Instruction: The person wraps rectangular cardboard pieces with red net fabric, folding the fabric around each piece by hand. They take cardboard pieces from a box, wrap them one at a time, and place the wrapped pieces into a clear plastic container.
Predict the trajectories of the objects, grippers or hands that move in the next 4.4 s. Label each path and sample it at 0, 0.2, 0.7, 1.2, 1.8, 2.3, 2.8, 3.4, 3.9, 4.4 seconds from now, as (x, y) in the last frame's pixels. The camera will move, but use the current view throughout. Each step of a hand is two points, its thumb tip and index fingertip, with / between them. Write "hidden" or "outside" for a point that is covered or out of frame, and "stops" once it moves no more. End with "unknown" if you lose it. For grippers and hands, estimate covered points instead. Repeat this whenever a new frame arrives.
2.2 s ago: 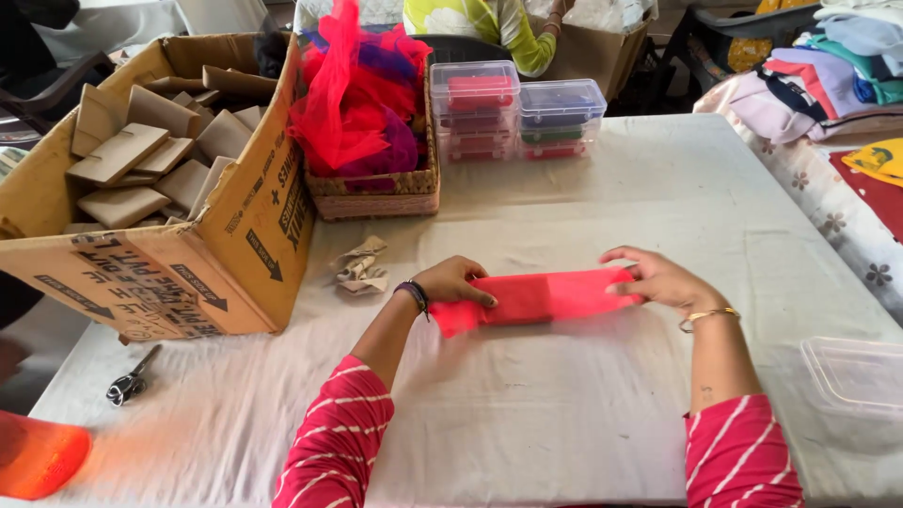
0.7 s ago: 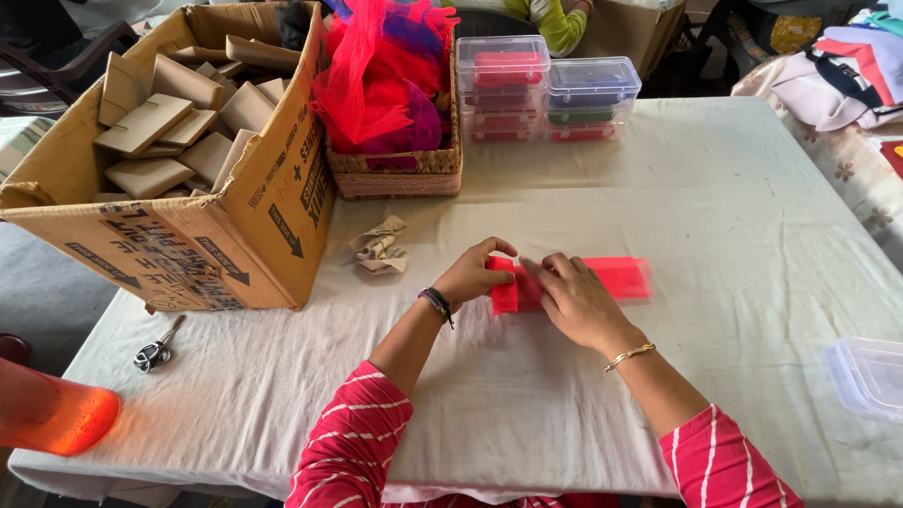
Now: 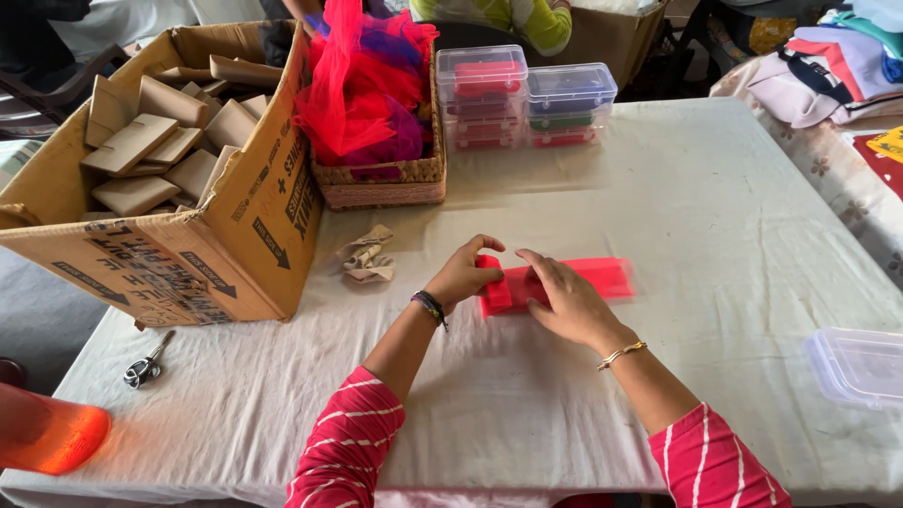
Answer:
cardboard piece wrapped in red net: (519, 286) (518, 289) (523, 283) (547, 287) (533, 290) (514, 286) (520, 289) (510, 291) (525, 297) (542, 256)
left hand: (501, 275)/(502, 253) (500, 262)/(502, 248) (496, 268)/(508, 258) (521, 303)/(532, 276) (528, 308)/(524, 248) (508, 261)/(497, 231) (491, 280)/(488, 254) (506, 282)/(480, 257) (515, 300)/(499, 277) (483, 252)/(498, 251)
right hand: (531, 305)/(520, 253) (528, 309)/(517, 263) (534, 279)/(527, 270) (584, 277)/(606, 249) (548, 266)/(555, 233) (531, 248)/(521, 238) (528, 265)/(522, 246) (521, 300)/(509, 281) (528, 315)/(524, 247) (543, 273)/(534, 253)

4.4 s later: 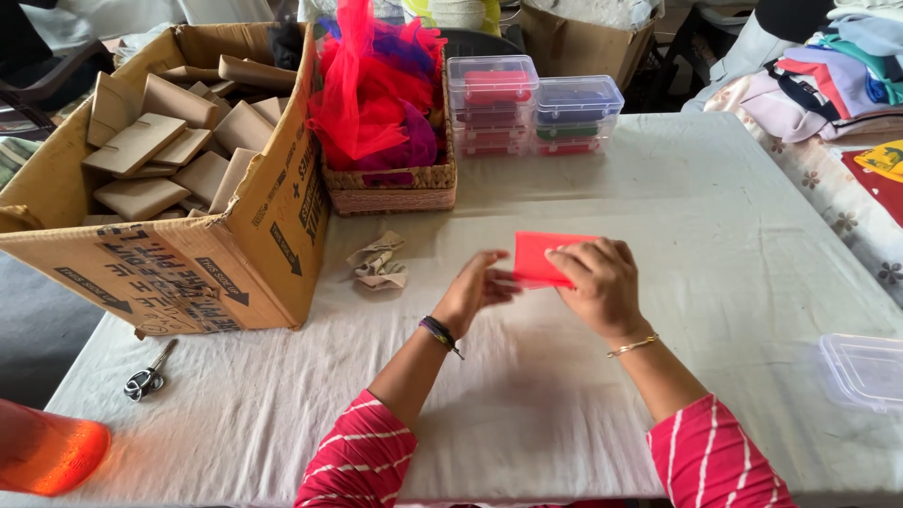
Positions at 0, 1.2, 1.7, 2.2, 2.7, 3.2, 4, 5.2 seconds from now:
cardboard piece wrapped in red net: (555, 260) (515, 274) (502, 269) (508, 264) (524, 310) (526, 280) (530, 292) (530, 295)
clear plastic container with hinged lid: (866, 373) (866, 373) (851, 351) (698, 292) (524, 268) (542, 275) (532, 282) (531, 295)
left hand: (496, 256)/(508, 255) (501, 266)/(496, 265) (493, 260)/(485, 261) (493, 256)/(488, 257) (508, 297)/(501, 293) (509, 278)/(506, 271) (519, 279)/(501, 259) (508, 327)/(505, 295)
right hand: (557, 276)/(550, 257) (579, 302)/(591, 236) (841, 411)/(892, 332) (712, 325)/(731, 282) (537, 269)/(543, 255) (567, 251)/(567, 251) (560, 256)/(552, 250) (553, 326)/(540, 283)

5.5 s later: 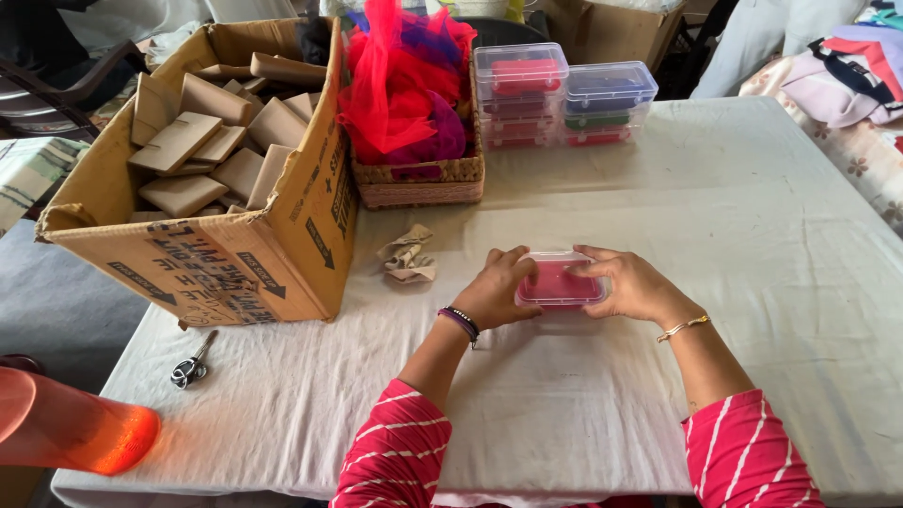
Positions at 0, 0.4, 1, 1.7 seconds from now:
crumpled off-white cloth: (408, 255) (408, 255) (576, 240) (587, 244)
left hand: (537, 314)/(532, 279) (483, 251)/(461, 221) (551, 275)/(524, 244) (561, 312)/(524, 250)
right hand: (587, 312)/(568, 274) (593, 291)/(577, 261) (586, 269)/(570, 242) (596, 268)/(576, 242)

